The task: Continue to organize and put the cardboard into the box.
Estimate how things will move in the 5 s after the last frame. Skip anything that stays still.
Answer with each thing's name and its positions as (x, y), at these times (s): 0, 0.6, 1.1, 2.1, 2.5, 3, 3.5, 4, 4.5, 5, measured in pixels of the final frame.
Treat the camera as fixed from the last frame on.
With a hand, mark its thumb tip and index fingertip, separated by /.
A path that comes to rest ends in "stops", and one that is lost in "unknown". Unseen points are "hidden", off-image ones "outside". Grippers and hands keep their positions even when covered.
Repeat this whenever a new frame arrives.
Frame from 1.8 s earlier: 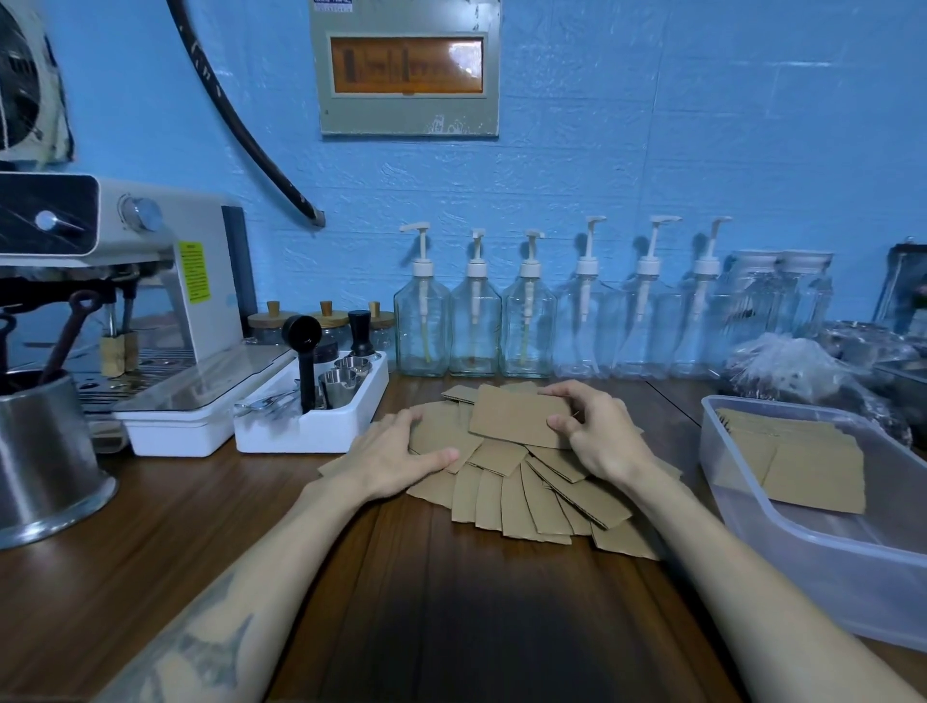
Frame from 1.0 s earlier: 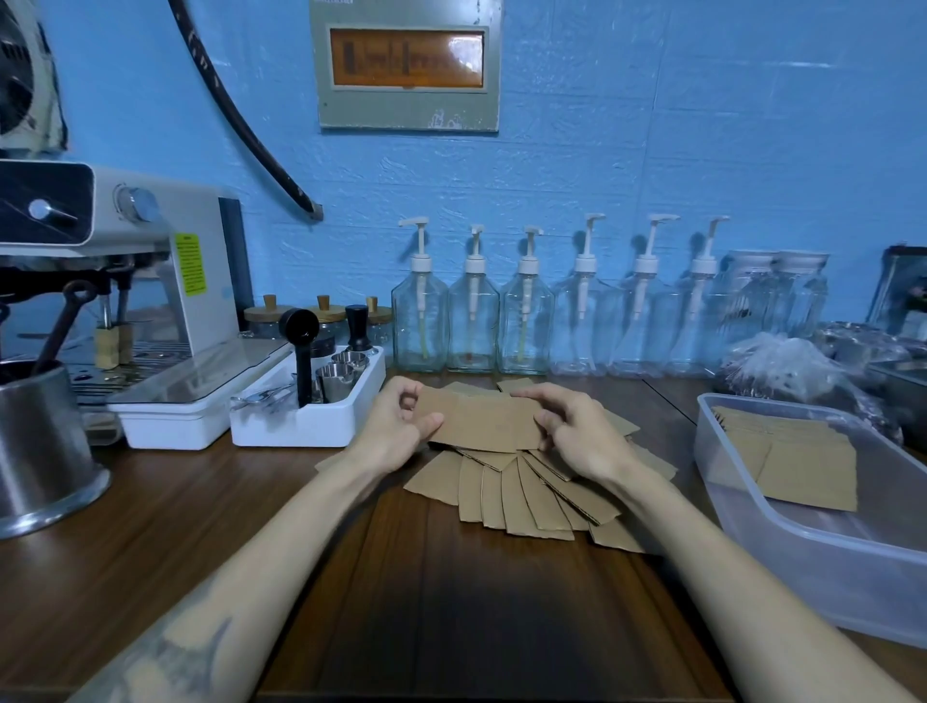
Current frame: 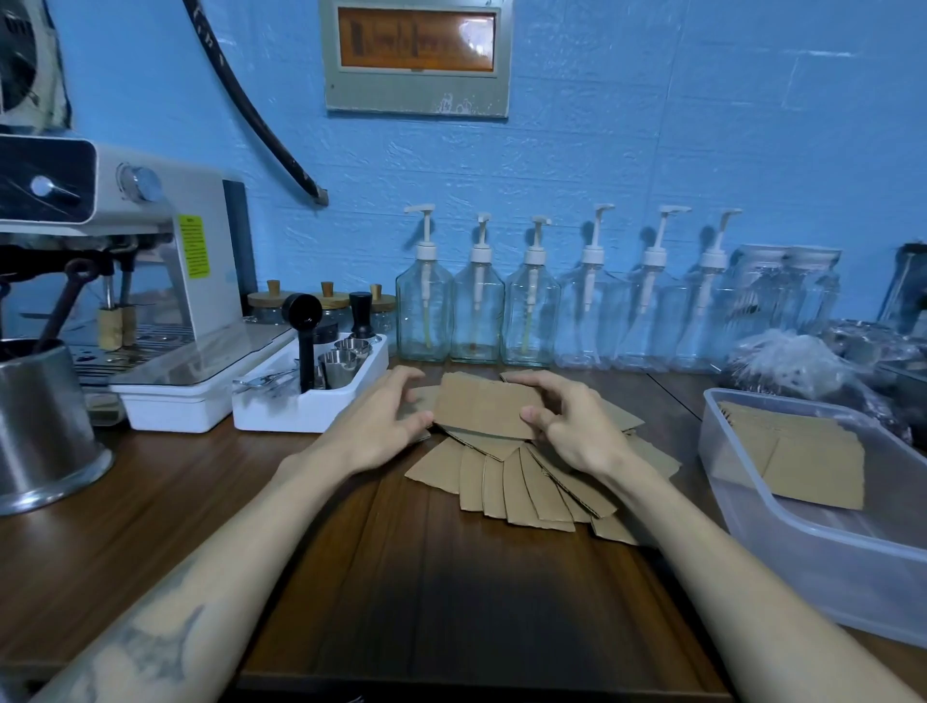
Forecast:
stack of brown cardboard sleeves: (488, 406) (490, 410) (495, 409) (481, 422) (503, 397) (521, 399) (524, 385) (499, 411) (485, 422) (491, 418)
brown cardboard sleeve: (363, 441) (393, 434) (419, 413) (478, 423) hidden hidden hidden hidden hidden hidden
brown cardboard sleeve: hidden hidden hidden hidden (432, 401) (452, 409) (481, 441) (479, 414) hidden hidden
left hand: (433, 408)/(424, 371) (424, 445)/(402, 394) (411, 374)/(408, 374) (468, 420)/(461, 386) (430, 423)/(420, 380) (477, 421)/(446, 394) (462, 434)/(439, 418) (443, 416)/(422, 402) (464, 417)/(457, 371) (440, 394)/(440, 361)
right hand: (524, 406)/(507, 377) (529, 409)/(512, 380) (529, 409)/(513, 380) (507, 420)/(494, 387) (536, 403)/(527, 372) (552, 403)/(543, 373) (556, 392)/(550, 363) (535, 412)/(517, 381) (509, 418)/(498, 376) (516, 419)/(505, 386)

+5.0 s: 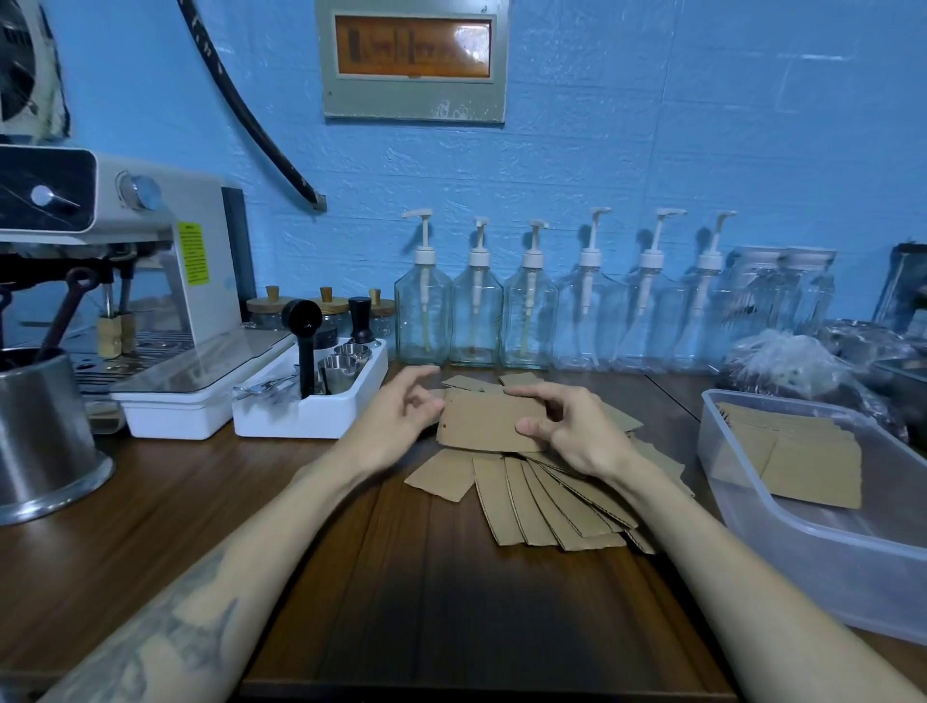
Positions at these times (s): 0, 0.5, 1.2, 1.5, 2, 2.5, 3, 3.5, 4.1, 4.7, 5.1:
stack of brown cardboard sleeves: (491, 422) (510, 409) (516, 403) (517, 401) (502, 418) (475, 428) (475, 422) (498, 403) (495, 408) (489, 421) (477, 427)
brown cardboard sleeve: hidden (432, 409) (426, 405) (406, 384) (455, 427) hidden hidden hidden hidden hidden hidden
brown cardboard sleeve: (443, 474) (443, 474) (443, 474) (443, 474) (443, 474) (443, 474) (443, 474) (446, 457) (409, 409) (460, 420) (475, 427)
left hand: (440, 398)/(440, 365) (442, 429)/(414, 394) (413, 421)/(401, 383) (403, 356)/(375, 333) (445, 427)/(437, 380) (466, 426)/(465, 383) (460, 415)/(444, 378) (450, 476)/(435, 438) (396, 404)/(388, 382) (441, 416)/(429, 396) (460, 429)/(456, 376)
right hand: (516, 423)/(505, 389) (535, 414)/(525, 378) (541, 407)/(534, 374) (541, 405)/(535, 372) (537, 416)/(514, 386) (496, 425)/(488, 382) (504, 419)/(493, 386) (526, 409)/(520, 377) (524, 408)/(516, 377) (529, 421)/(503, 384) (500, 427)/(489, 383)

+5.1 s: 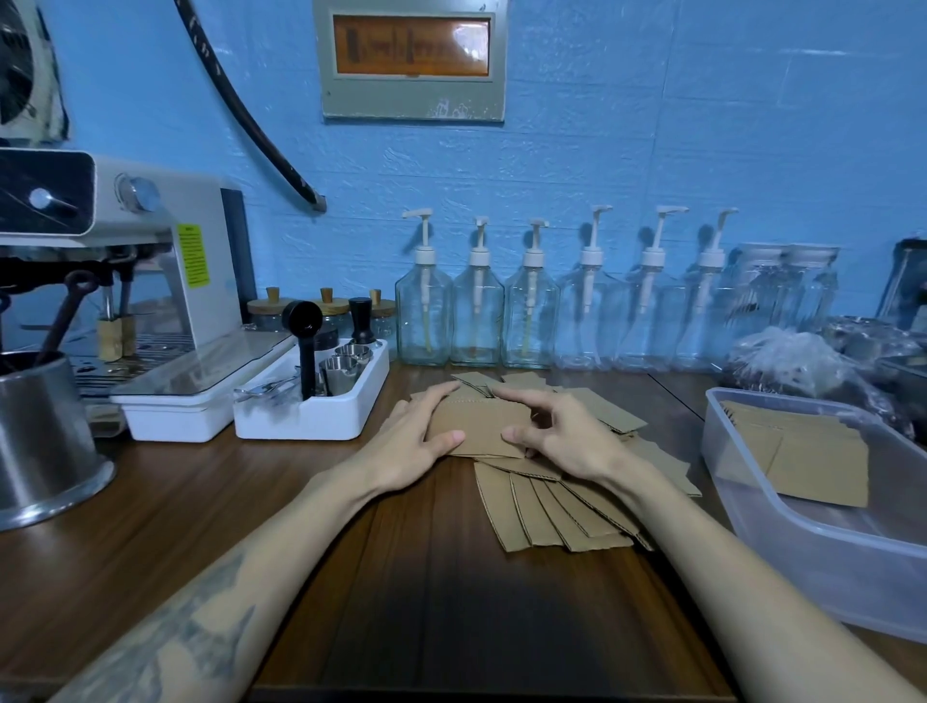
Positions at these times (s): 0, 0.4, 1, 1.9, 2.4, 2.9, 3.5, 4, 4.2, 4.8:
stack of brown cardboard sleeves: (479, 428) (476, 428) (475, 440) (475, 429) (473, 440) (470, 432) (470, 430) (470, 431) (468, 432) (638, 365)
brown cardboard sleeve: (478, 428) (474, 426) (466, 411) (414, 394) (463, 419) (469, 432) hidden hidden hidden hidden
left hand: (463, 429)/(458, 376) (468, 437)/(473, 382) (443, 400)/(440, 397) (413, 358)/(396, 327) (460, 430)/(460, 378) (465, 443)/(452, 378) (453, 429)/(453, 395) (451, 424)/(448, 396) (454, 426)/(451, 399) (545, 408)/(530, 366)
right hand: (502, 427)/(491, 383) (500, 428)/(490, 384) (500, 439)/(491, 392) (505, 431)/(492, 386) (510, 438)/(492, 390) (515, 444)/(481, 374) (490, 432)/(481, 390) (486, 426)/(483, 398) (473, 423)/(477, 400) (649, 355)/(655, 346)

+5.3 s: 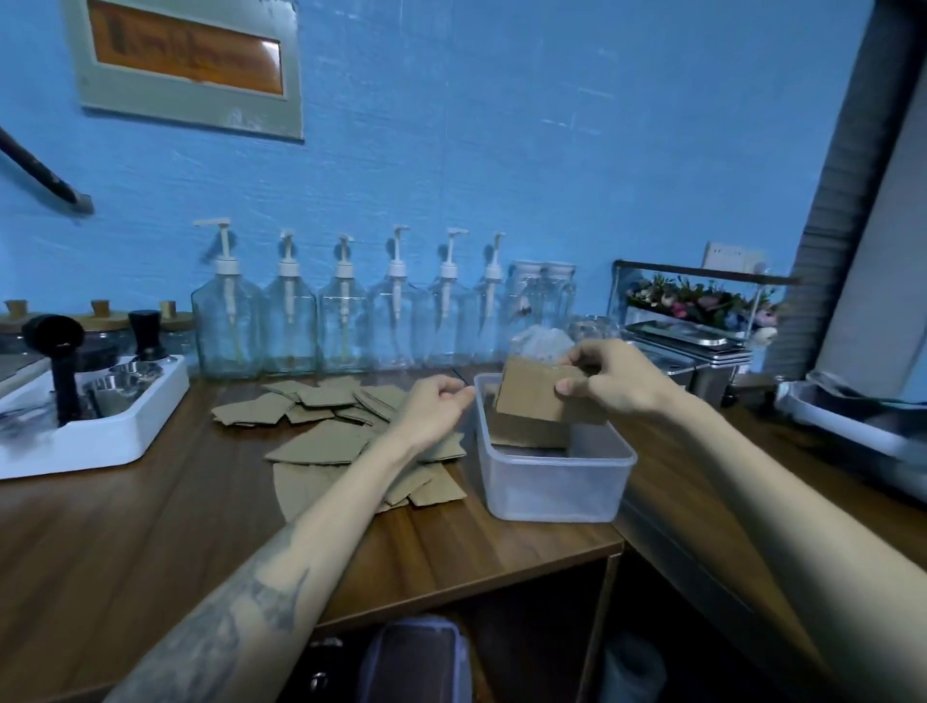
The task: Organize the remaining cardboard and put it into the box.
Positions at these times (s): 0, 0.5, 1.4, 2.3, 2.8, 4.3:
stack of brown cardboard sleeves: (550, 391) (536, 431) (529, 426) stops
small stack of brown cardboard sleeves: (322, 444) (322, 444) (322, 444) (336, 440) (320, 441) (333, 414)
left hand: (473, 386)/(466, 384) (485, 405)/(495, 406) (462, 404)/(471, 399) (332, 428)/(319, 409) (313, 443)/(301, 406) (320, 488)/(296, 461)
right hand: (557, 385)/(564, 375) (532, 424)/(537, 412) (529, 421)/(531, 394) (361, 427)/(370, 402) (322, 455)/(338, 428) (366, 410)/(359, 391)

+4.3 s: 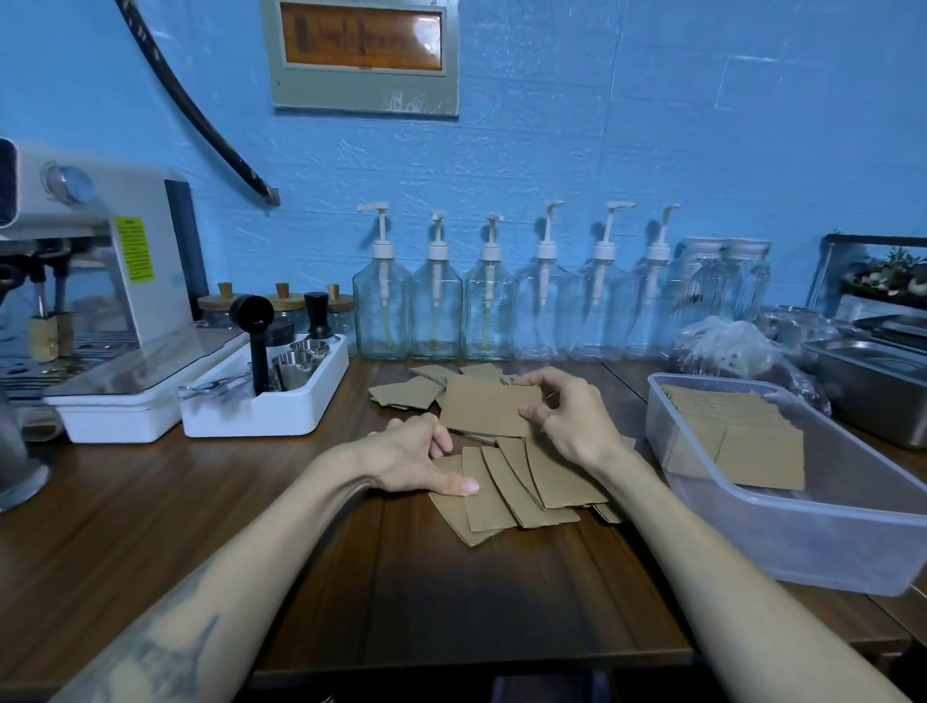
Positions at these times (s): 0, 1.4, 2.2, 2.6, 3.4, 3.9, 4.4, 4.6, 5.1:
small stack of brown cardboard sleeves: (490, 407) (493, 404) (478, 419) (462, 425) (497, 397) (501, 386) (487, 405) (478, 415) (464, 421)
brown cardboard sleeve: (461, 510) (433, 423) (458, 418) hidden hidden hidden hidden hidden hidden
brown cardboard sleeve: (562, 475) (562, 475) (562, 475) (562, 475) (563, 479) (542, 456) (475, 410) (470, 415) hidden
left hand: (479, 487)/(450, 453) (403, 399)/(398, 375) (442, 415)/(417, 378) (446, 425)/(454, 401) (566, 470)/(520, 439) (503, 425)/(491, 423) (436, 411)/(421, 411) (444, 422)/(421, 415) (444, 413)/(452, 388)
right hand: (522, 405)/(516, 384) (528, 404)/(517, 385) (504, 422)/(494, 393) (502, 424)/(494, 396) (536, 404)/(533, 383) (539, 399)/(536, 378) (536, 415)/(513, 390) (523, 420)/(507, 392) (495, 417)/(481, 383)

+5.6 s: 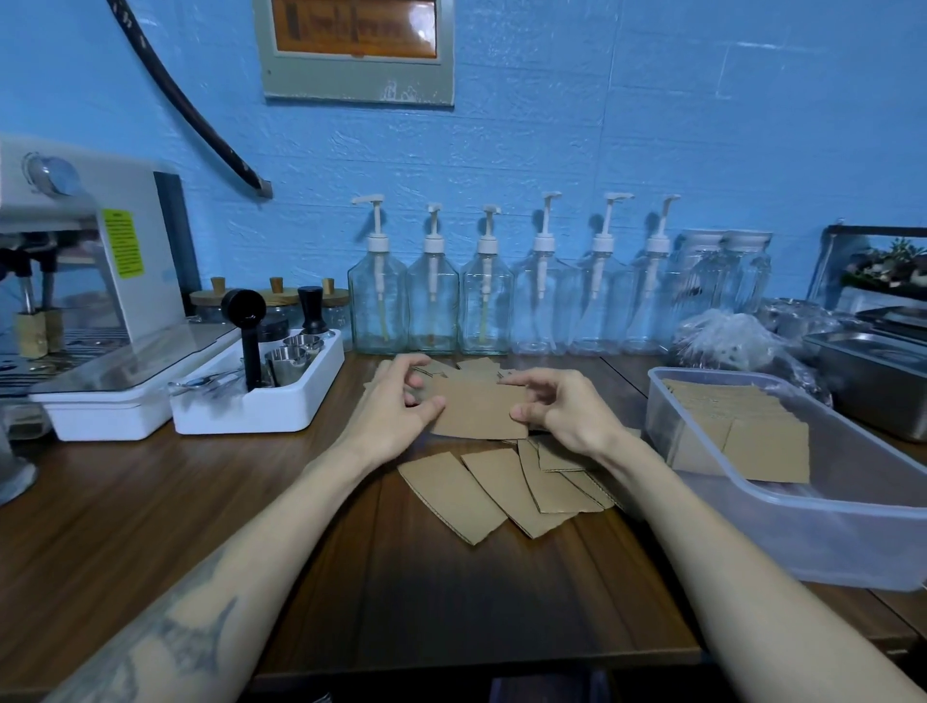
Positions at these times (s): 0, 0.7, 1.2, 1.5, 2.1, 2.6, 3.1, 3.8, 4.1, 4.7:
small stack of brown cardboard sleeves: (475, 409) (423, 429) (424, 429) (420, 430) (403, 431) (422, 426) stops
brown cardboard sleeve: (561, 457) (554, 453) (554, 440) (498, 420) (460, 428) hidden hidden hidden hidden hidden
left hand: (443, 394)/(432, 357) (401, 432)/(404, 401) (403, 434)/(405, 403) (404, 443)/(405, 406) (422, 451)/(412, 408) (399, 421)/(403, 404) (403, 428)/(402, 404) stops
right hand: (512, 411)/(501, 380) (526, 455)/(543, 428) (568, 424)/(534, 409) (504, 396)/(482, 377) (511, 413)/(464, 370) (477, 417)/(446, 383) (488, 417)/(475, 384) (480, 480)/(503, 443) (475, 488)/(484, 456) (481, 450)/(482, 419)

